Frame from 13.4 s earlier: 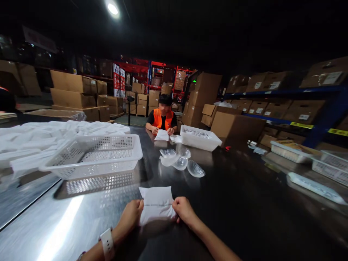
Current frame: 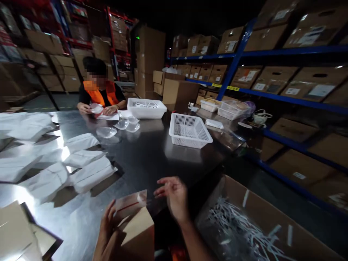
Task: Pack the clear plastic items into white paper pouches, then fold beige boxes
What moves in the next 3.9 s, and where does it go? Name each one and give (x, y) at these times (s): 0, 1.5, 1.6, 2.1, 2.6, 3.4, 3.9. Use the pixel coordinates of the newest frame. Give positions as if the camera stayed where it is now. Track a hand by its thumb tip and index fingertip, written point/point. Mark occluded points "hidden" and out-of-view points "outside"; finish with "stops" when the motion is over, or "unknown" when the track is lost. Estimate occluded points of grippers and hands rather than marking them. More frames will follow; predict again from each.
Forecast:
white paper pouch: (92, 174) (92, 174) (92, 174) (92, 174) (92, 174) (92, 174) (82, 179)
beige folding box: (135, 232) (123, 241) (121, 242) (98, 251) (94, 244) (100, 256) outside
left hand: (116, 222)/(117, 206) (116, 242)/(122, 227) (112, 243)/(119, 228) outside/(90, 250) (88, 259)/(100, 243) outside/(96, 252) outside
right hand: (172, 182)/(168, 185) (190, 200)/(193, 184) (171, 204)/(178, 181) (108, 243)/(118, 196) outside/(98, 235) (100, 220)/(96, 217) (93, 174)/(93, 175)

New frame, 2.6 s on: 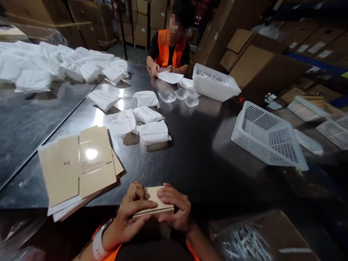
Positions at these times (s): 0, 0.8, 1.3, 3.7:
white paper pouch: (154, 133) (154, 133) (146, 135) hidden
beige folding box: (154, 204) (153, 211) (84, 158) (163, 202)
left hand: (149, 214)/(158, 206) (140, 229)/(150, 206) (71, 177)/(78, 167) (151, 184)/(154, 163)
right hand: (158, 226)/(159, 200) (163, 189)/(156, 179) (155, 135)/(154, 136) (161, 183)/(152, 175)

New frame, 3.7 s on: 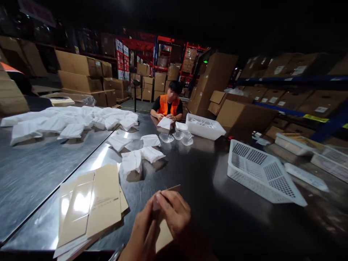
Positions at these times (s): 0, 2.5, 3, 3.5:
beige folding box: (165, 228) (165, 201) (164, 197) (160, 220)
left hand: (154, 215)/(156, 196) (152, 201)/(160, 194) (152, 203)/(160, 194) (157, 249)/(159, 214)

